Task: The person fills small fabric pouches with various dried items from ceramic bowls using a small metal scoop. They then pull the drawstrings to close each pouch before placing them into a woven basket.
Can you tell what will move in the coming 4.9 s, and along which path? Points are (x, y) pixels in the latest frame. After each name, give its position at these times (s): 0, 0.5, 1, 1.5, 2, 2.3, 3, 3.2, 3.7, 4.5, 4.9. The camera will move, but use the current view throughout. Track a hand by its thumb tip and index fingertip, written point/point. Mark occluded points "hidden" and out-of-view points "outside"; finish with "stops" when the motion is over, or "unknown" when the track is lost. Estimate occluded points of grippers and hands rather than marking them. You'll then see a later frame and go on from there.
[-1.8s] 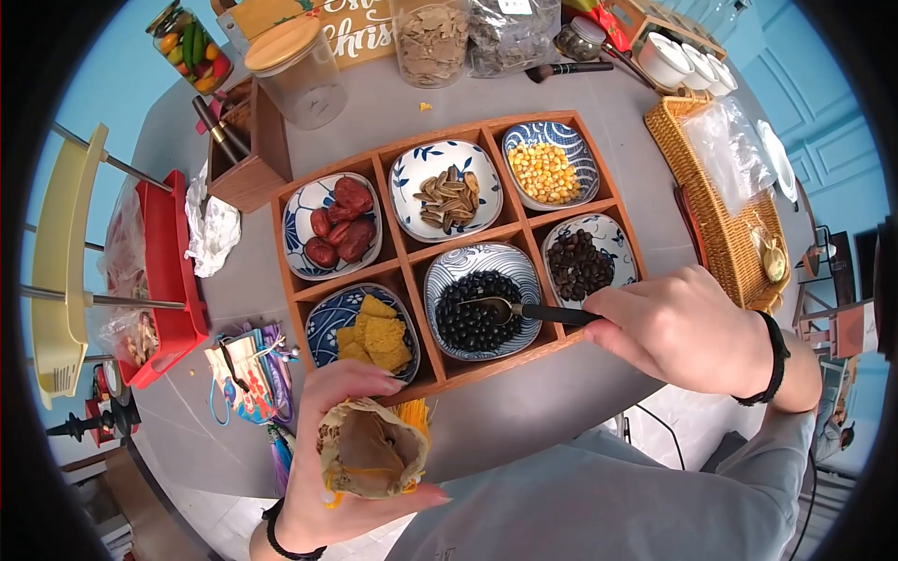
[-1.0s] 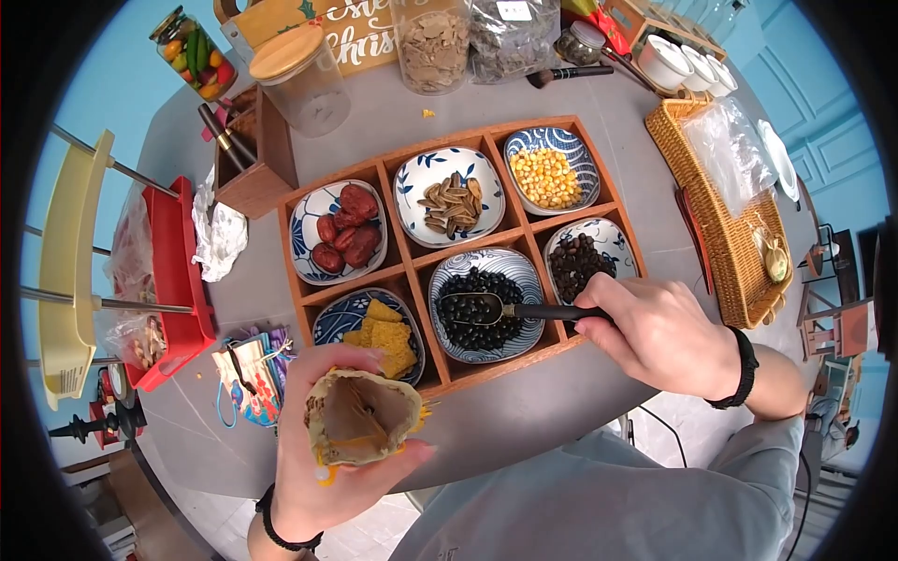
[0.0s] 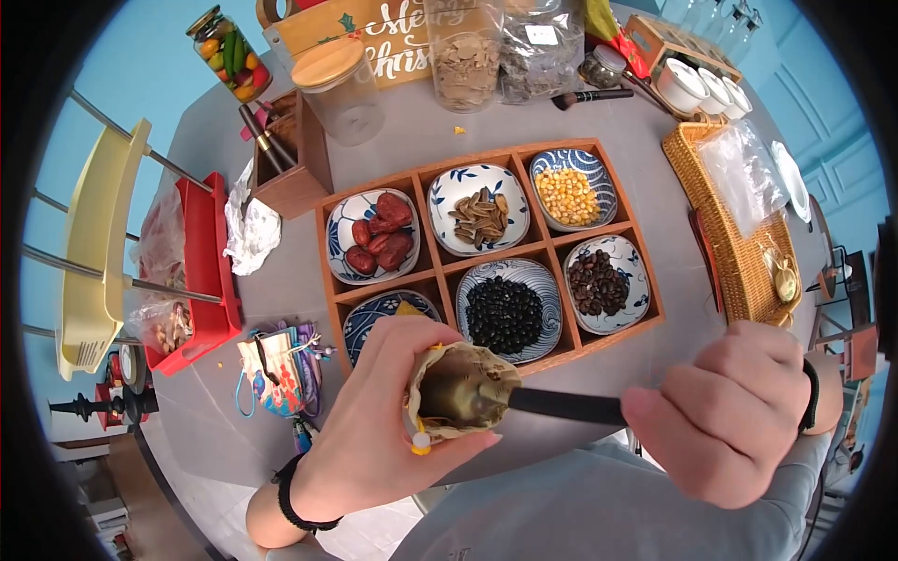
metal scoop with black handle: (540, 401) (566, 277) (578, 279) (560, 326) (549, 317) (578, 300) (569, 378) (591, 291) (564, 296) (577, 314) (560, 337)
beige fabric pouch with yellow drawstring: (460, 390) (428, 417) (416, 424) (402, 426) (393, 406) (412, 381) (434, 387) (420, 396) (412, 408) (407, 414) (401, 416)
left hand: (486, 436)/(454, 340) (455, 462)/(427, 365) (452, 464)/(412, 375) (443, 464)/(396, 376) (435, 445)/(388, 359) (444, 429)/(399, 340) (462, 441)/(431, 337) (447, 447)/(412, 345) (446, 455)/(406, 358) (447, 455)/(403, 362) (441, 459)/(399, 365)
right hand: (632, 403)/(643, 389) (634, 306)/(627, 284) (644, 310)/(636, 295) (610, 352)/(622, 341) (606, 334)/(613, 319) (634, 317)/(639, 310) (658, 391)/(677, 375) (670, 328)/(673, 297) (630, 309)/(625, 296) (629, 348)/(627, 329) (610, 367)/(617, 351)

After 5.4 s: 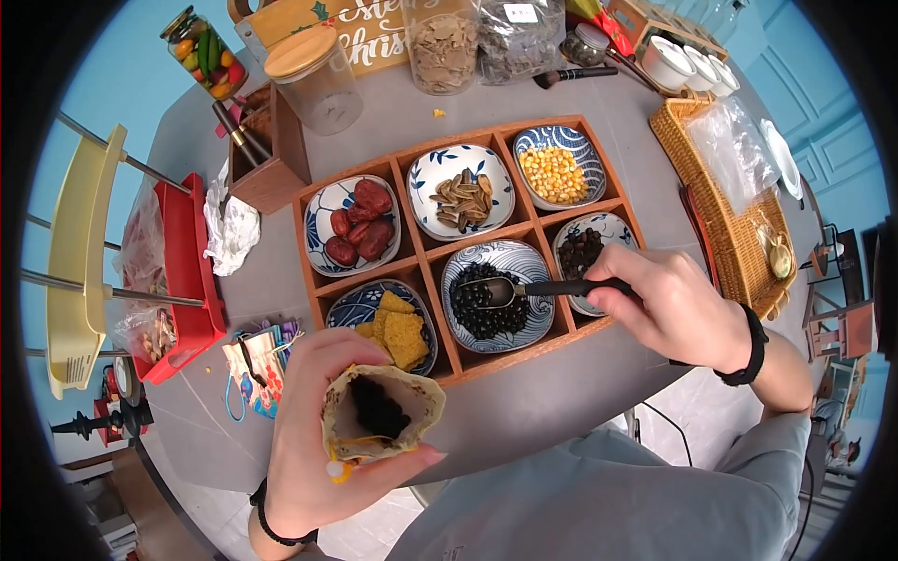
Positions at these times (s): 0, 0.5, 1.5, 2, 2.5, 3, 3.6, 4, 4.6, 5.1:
metal scoop with black handle: (544, 289) (548, 294) (589, 372) (541, 274) (567, 290) (551, 313) (573, 286) (593, 334) (604, 266) (546, 265)
beige fabric pouch with yellow drawstring: (382, 411) (381, 396) (441, 405) (426, 444) (424, 443) (409, 439) (411, 391) (438, 378) (419, 428) (403, 439)
left hand: (431, 454)/(376, 362) (427, 440)/(371, 345) (473, 438)/(433, 347) (470, 471)/(423, 386) (470, 473)/(422, 389) (453, 463)/(408, 379) (448, 431)/(402, 340) (471, 423)/(430, 323) (461, 465)/(417, 370) (451, 474)/(401, 382)
right hand: (601, 302)/(608, 287) (606, 301)/(608, 291) (675, 401)/(719, 365) (608, 292)/(603, 276) (624, 321)/(623, 303) (603, 332)/(609, 315) (634, 301)/(636, 292) (668, 368)/(692, 320) (657, 266)/(665, 246) (594, 238)/(612, 230)

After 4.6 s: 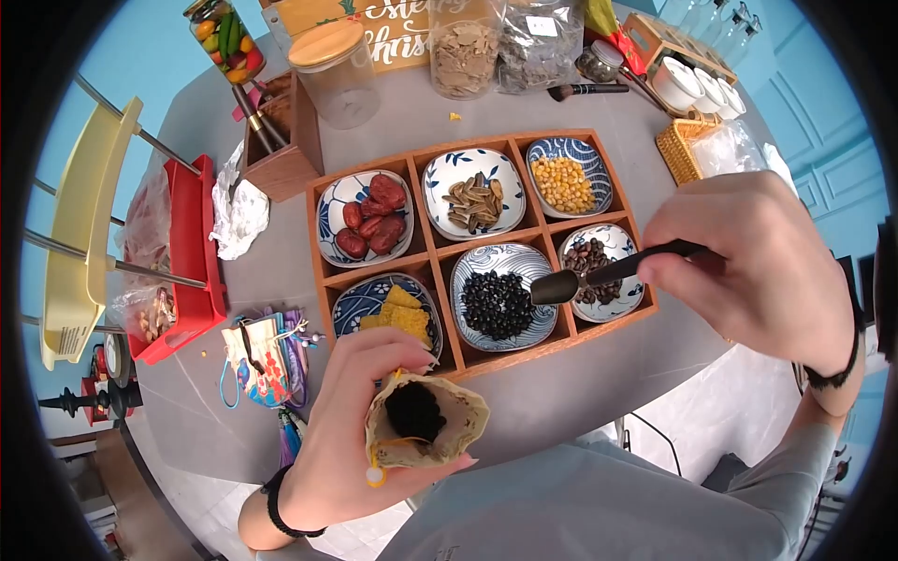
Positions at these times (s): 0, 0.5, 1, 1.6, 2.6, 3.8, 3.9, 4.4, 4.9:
metal scoop with black handle: (612, 271) (556, 267) (557, 282) (552, 315) (593, 344) (576, 310) (562, 315) (554, 316) (566, 298)
beige fabric pouch with yellow drawstring: (425, 419) (407, 430) (405, 437) (397, 429) (425, 382) (420, 418) (417, 419) (410, 418) (407, 405)
left hand: (462, 459)/(428, 361) (452, 468)/(411, 372) (456, 475)/(409, 380) (441, 460)/(401, 369) (457, 431)/(417, 335) (456, 456)/(411, 366) (454, 455)/(409, 365) (443, 451)/(405, 362) (444, 444)/(402, 353)
right hand: (661, 273)/(669, 255) (603, 244)/(620, 239) (627, 316)/(621, 296) (603, 328)/(610, 317) (668, 357)/(679, 333) (628, 319)/(631, 306) (619, 324)/(622, 314) (608, 330)/(616, 320) (620, 319)/(626, 307)

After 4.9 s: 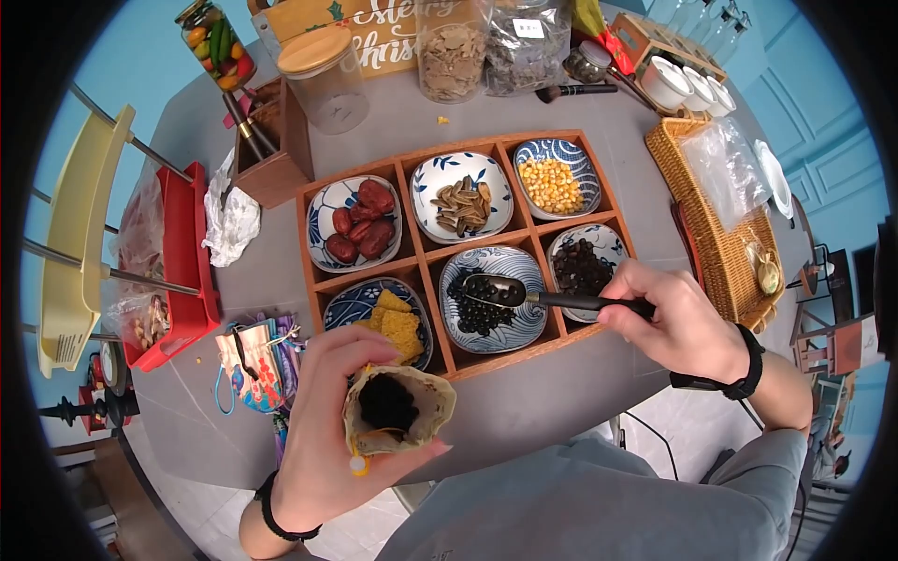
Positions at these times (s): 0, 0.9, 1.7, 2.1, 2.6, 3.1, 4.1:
metal scoop with black handle: (556, 299) (565, 369) (542, 276) (550, 295) (539, 311) (560, 294) (558, 253)
beige fabric pouch with yellow drawstring: (398, 408) (416, 398) (406, 420) (400, 425) (394, 428) (402, 409) (408, 415)
left hand: (436, 446)/(391, 356) (451, 440)/(410, 348) (447, 457)/(402, 372) (439, 458)/(394, 366) (439, 459)/(393, 368) (438, 448)/(397, 356) (443, 454)/(404, 364)
right hand: (610, 319)/(616, 306) (642, 399)/(702, 365) (617, 291)/(612, 277) (609, 319)/(610, 297) (592, 324)/(602, 310) (614, 307)/(620, 301) (631, 284)/(632, 261)

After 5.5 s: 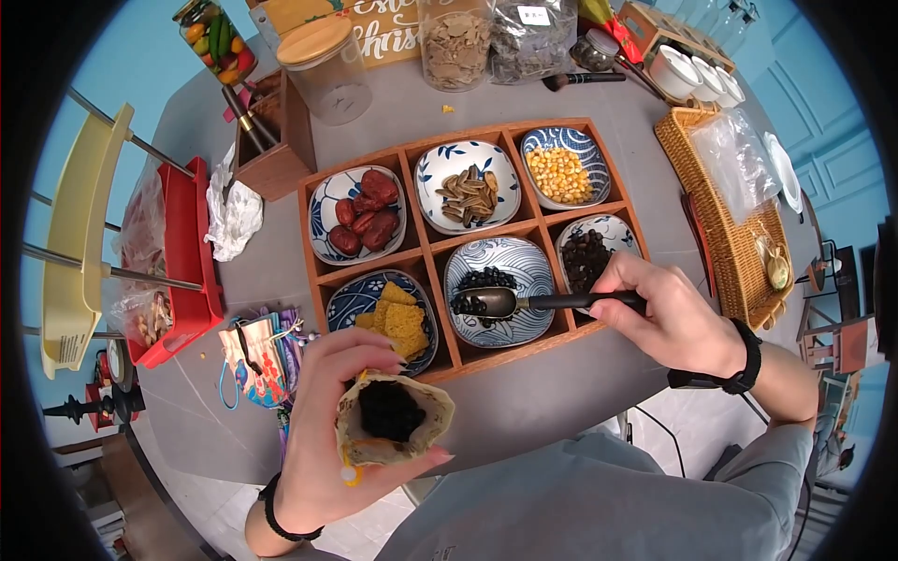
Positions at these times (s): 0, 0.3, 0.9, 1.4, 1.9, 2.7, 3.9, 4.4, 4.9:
metal scoop with black handle: (547, 302) (558, 295) (551, 380) (560, 262) (562, 263) (549, 306) (566, 390) (724, 216) (672, 223)
beige fabric pouch with yellow drawstring: (394, 419) (397, 413) (435, 411) (407, 423) (408, 426) (399, 431) (441, 395) (427, 455) (446, 461)
left hand: (440, 452)/(394, 360) (441, 450)/(396, 359) (465, 448)/(429, 355) (446, 458)/(402, 370) (447, 461)/(409, 373) (443, 464)/(399, 373) (480, 436)/(437, 344) (494, 484)/(437, 410) (517, 486)/(450, 414)
right hand: (600, 311)/(609, 298) (612, 308)/(619, 297) (638, 402)/(671, 360) (627, 286)/(633, 265) (622, 288)/(622, 271) (601, 313)/(605, 305) (660, 412)/(697, 393) (744, 287)/(738, 272) (689, 285)/(679, 266)

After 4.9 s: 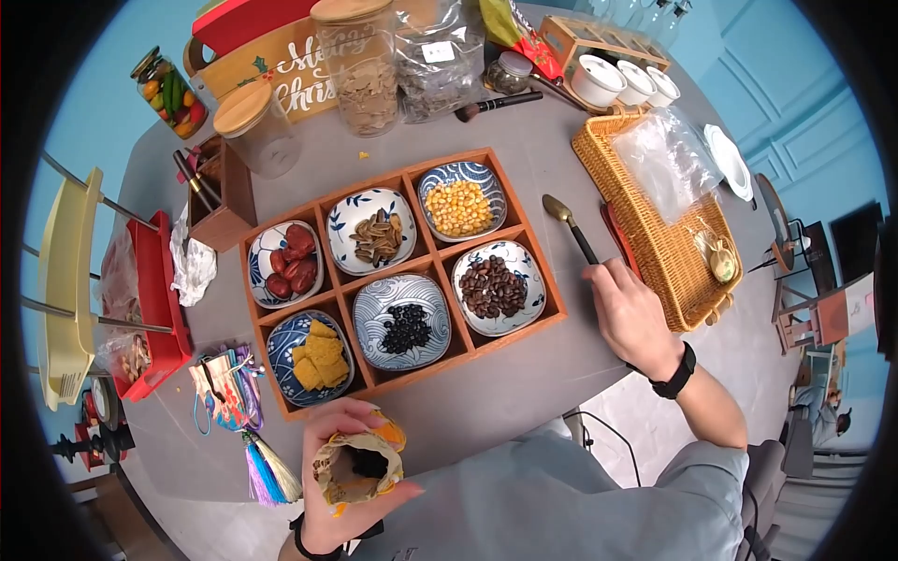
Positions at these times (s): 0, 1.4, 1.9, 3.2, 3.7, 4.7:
beige fabric pouch with yellow drawstring: (359, 466) (470, 432) (471, 433) (490, 449) (607, 394) (700, 268)
left hand: (427, 489)/(359, 426) (439, 451)/(438, 410) (436, 454)/(431, 431) (456, 520)/(458, 517) (453, 522)/(470, 443) (365, 483)/(370, 421)
right hand: (604, 294)/(590, 278) (488, 429)/(468, 401) (506, 430)/(508, 415) (512, 476)/(488, 386) (612, 386)/(597, 348) (705, 252)/(703, 255)

